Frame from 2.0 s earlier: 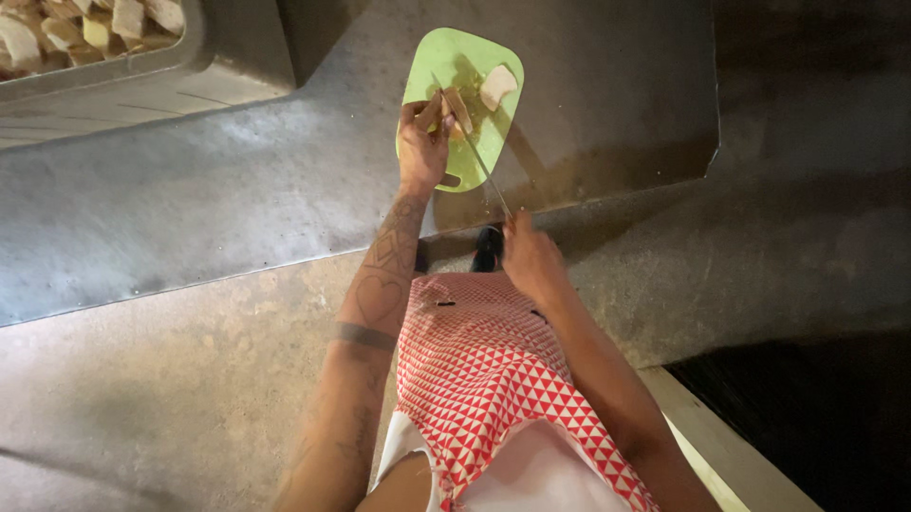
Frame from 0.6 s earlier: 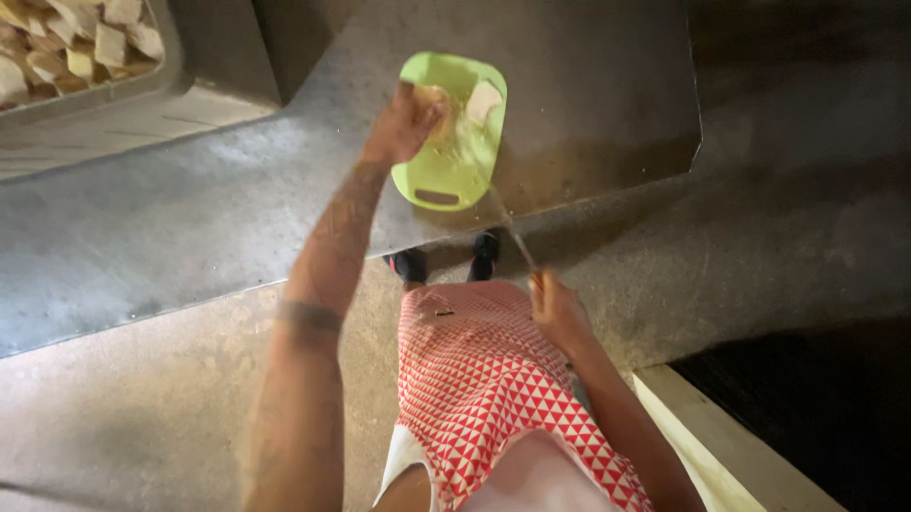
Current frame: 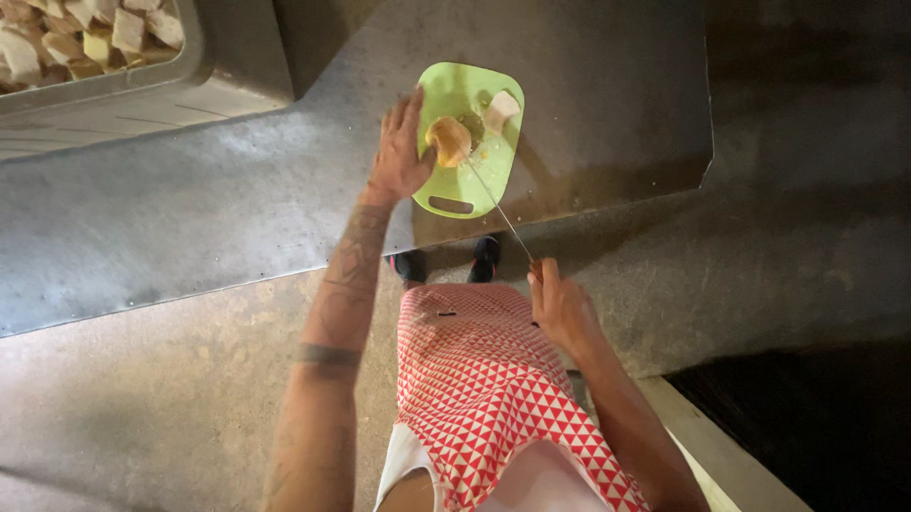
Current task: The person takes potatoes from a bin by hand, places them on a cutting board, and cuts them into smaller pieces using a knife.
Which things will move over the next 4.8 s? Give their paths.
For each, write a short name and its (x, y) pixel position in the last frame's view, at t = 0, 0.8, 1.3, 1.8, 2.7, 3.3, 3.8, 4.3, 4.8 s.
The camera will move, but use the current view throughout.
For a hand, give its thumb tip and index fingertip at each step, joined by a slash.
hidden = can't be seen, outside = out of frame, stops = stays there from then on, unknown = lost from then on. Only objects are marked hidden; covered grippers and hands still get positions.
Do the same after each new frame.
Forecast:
long knife with wooden handle: (501, 210) (466, 156) (525, 260) (513, 213) (483, 172) (508, 214) (490, 206) (482, 200) (567, 230)
tan potato piece: (448, 141) (451, 144) (440, 146) (459, 147) (465, 140) (465, 145) (470, 143) (467, 139) (477, 139)
left hand: (429, 137)/(419, 93) (442, 141)/(461, 132) (431, 158)/(442, 126) (463, 173)/(437, 122) (451, 161)/(449, 134) (442, 171)/(439, 126) (443, 169)/(443, 152) (440, 165)/(442, 138) (499, 174)/(460, 96)
right hand: (532, 278)/(542, 270) (480, 200)/(490, 196) (553, 314)/(560, 308) (543, 292)/(546, 282) (500, 222)/(509, 212) (537, 287)/(547, 281) (519, 266)/(530, 266) (501, 256)/(511, 252) (572, 317)/(574, 315)

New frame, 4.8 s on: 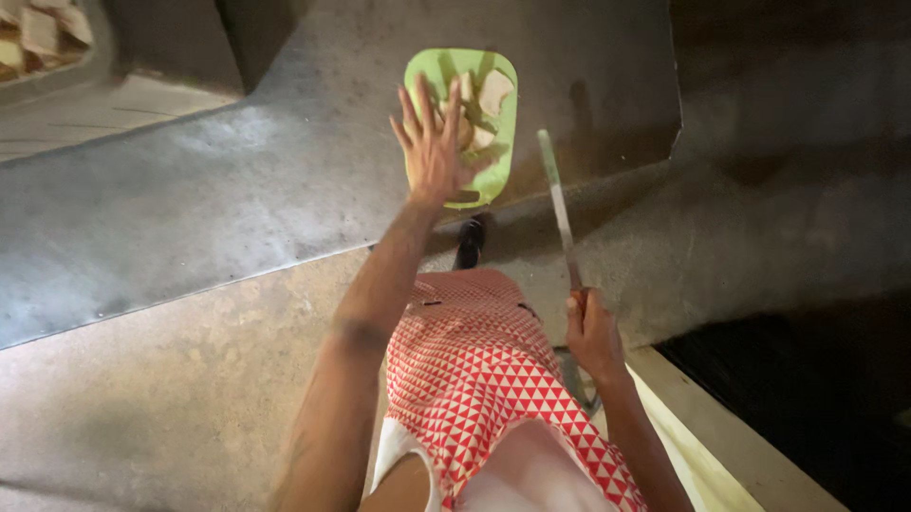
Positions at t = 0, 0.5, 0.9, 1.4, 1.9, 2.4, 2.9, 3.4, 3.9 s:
long knife with wooden handle: (561, 216) (570, 223) (566, 208) (576, 182) (569, 169) (593, 179) (597, 200) (632, 227) (665, 225)
tan potato piece: (467, 125) (460, 92) (472, 101) (468, 95) hidden hidden hidden hidden hidden
pale white slice: (494, 92) (494, 92) (494, 92) (494, 92) (494, 92) (494, 92) (494, 92) (476, 155) (436, 93)
left hand: (491, 161)/(448, 81) (473, 114)/(466, 79) (479, 114)/(477, 90) (448, 66)/(460, 58) outside (516, 237)/(519, 214) (474, 155)/(455, 115) (426, 147)/(420, 138) (458, 107)/(454, 92)
right hand: (568, 303)/(571, 301) (578, 303)/(582, 297) (568, 291)/(573, 290) (570, 270)/(574, 264) (568, 260)/(573, 257) (578, 263)/(581, 257) (587, 281)/(593, 276) (600, 300)/(606, 295) (634, 296)/(645, 295)

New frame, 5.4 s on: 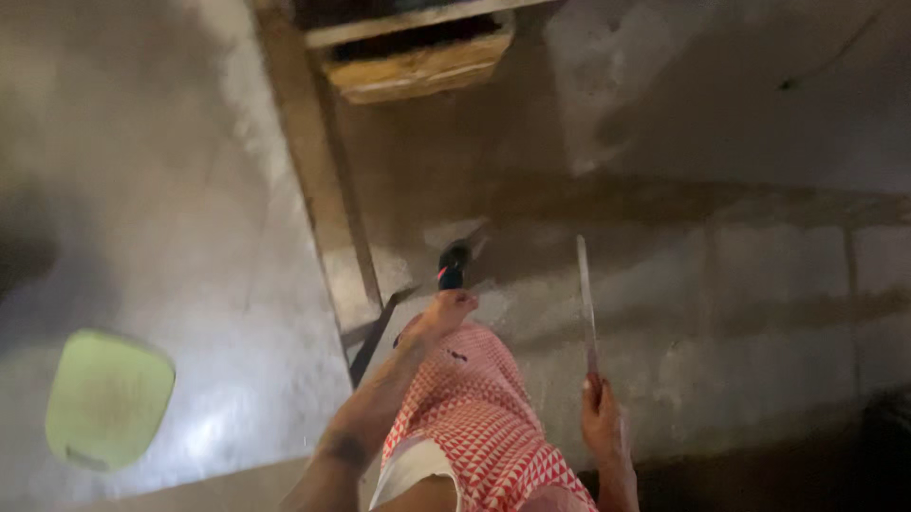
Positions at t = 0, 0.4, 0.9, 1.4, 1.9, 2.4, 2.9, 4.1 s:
long knife with wooden handle: (588, 316) (583, 299) (535, 258) (519, 270) (489, 248) (508, 256) (539, 280) (459, 293)
green plastic cutting board: (108, 400) (108, 400) (223, 277) (414, 260) stops
tan potato piece: hidden hidden hidden hidden hidden hidden (66, 83) (429, 242)
left hand: (475, 299)/(468, 300) (305, 286)/(284, 270) (349, 281)/(327, 249) (278, 221)/(239, 176) (223, 223)/(201, 205) (92, 143)/(88, 112) (49, 92)/(41, 81) (416, 223)/(409, 220)
right hand: (589, 387)/(595, 382) (576, 376)/(586, 381) (540, 338)/(550, 344) (528, 345)/(534, 348) (490, 325)/(492, 327) (495, 332)/(498, 333) (511, 356)/(514, 354) (469, 356)/(475, 347)

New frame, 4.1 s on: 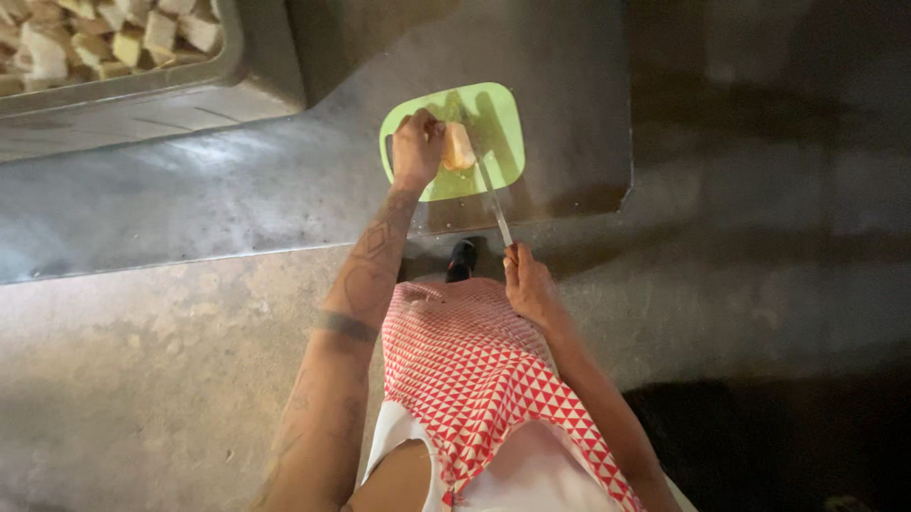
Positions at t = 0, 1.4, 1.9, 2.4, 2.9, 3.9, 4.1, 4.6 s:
long knife with wooden handle: (492, 196) (484, 187) (478, 179) (463, 151) (485, 223) (503, 224) (506, 224) (471, 175)
tan potato piece: (455, 145) (457, 134) (458, 136) (458, 132) (460, 143) (463, 160) (471, 161) (463, 164)
left hand: (440, 125)/(432, 122) (456, 132)/(446, 110) (455, 134)/(448, 113) (454, 151)/(451, 110) (450, 154)/(468, 136) (441, 154)/(480, 128) (449, 159)/(475, 147) (448, 164)/(468, 157)
right hand: (508, 259)/(512, 251) (509, 269)/(517, 259) (502, 256)/(509, 249) (467, 205)/(479, 205) (509, 292)/(517, 290) (526, 286)/(536, 281) (531, 286)/(541, 281) (501, 228)/(510, 227)

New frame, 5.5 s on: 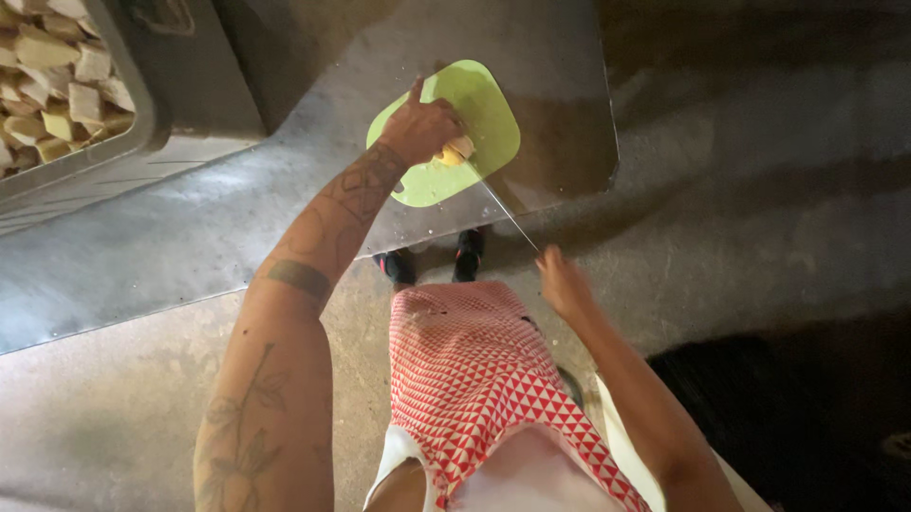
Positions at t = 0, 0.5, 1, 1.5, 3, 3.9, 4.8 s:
long knife with wooden handle: (504, 209) (497, 206) (501, 204) (492, 193) (484, 187) (469, 172) (575, 229)
tan potato piece: (454, 148) (453, 139) (457, 139) (458, 137) (463, 127) (456, 119) (450, 103)
left hand: (438, 145)/(452, 138) (457, 162)/(440, 138) (442, 165)/(442, 143) (440, 166)/(444, 143) (438, 155)/(437, 136) (434, 150)/(436, 135) (472, 119)/(460, 89)
right hand: (541, 264)/(551, 259) (533, 280)/(542, 274) (533, 273)/(544, 269) (521, 254)/(532, 251) (512, 244)/(522, 244) (493, 227)/(502, 221) (577, 310)/(583, 306)

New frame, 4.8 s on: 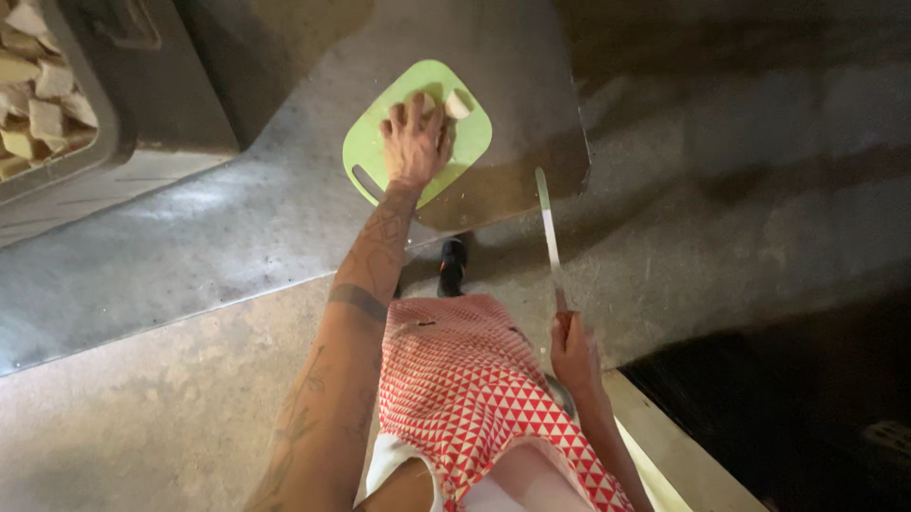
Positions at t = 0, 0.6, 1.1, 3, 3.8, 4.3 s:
long knife with wooden handle: (551, 242) (566, 201) (555, 208) (526, 137) (570, 172) (511, 156)
tan potato piece: (426, 117) (392, 115) hidden hidden hidden hidden
round yellowish potato piece: hidden hidden hidden hidden outside (321, 212)
left hand: (448, 132)/(436, 102) (407, 105)/(396, 96) (61, 44)/outside unknown
right hand: (555, 322)/(560, 317) (560, 283)/(564, 279) (548, 286)/(557, 288) (518, 210)/(525, 208) (546, 255)/(559, 251) (523, 243)/(531, 237)

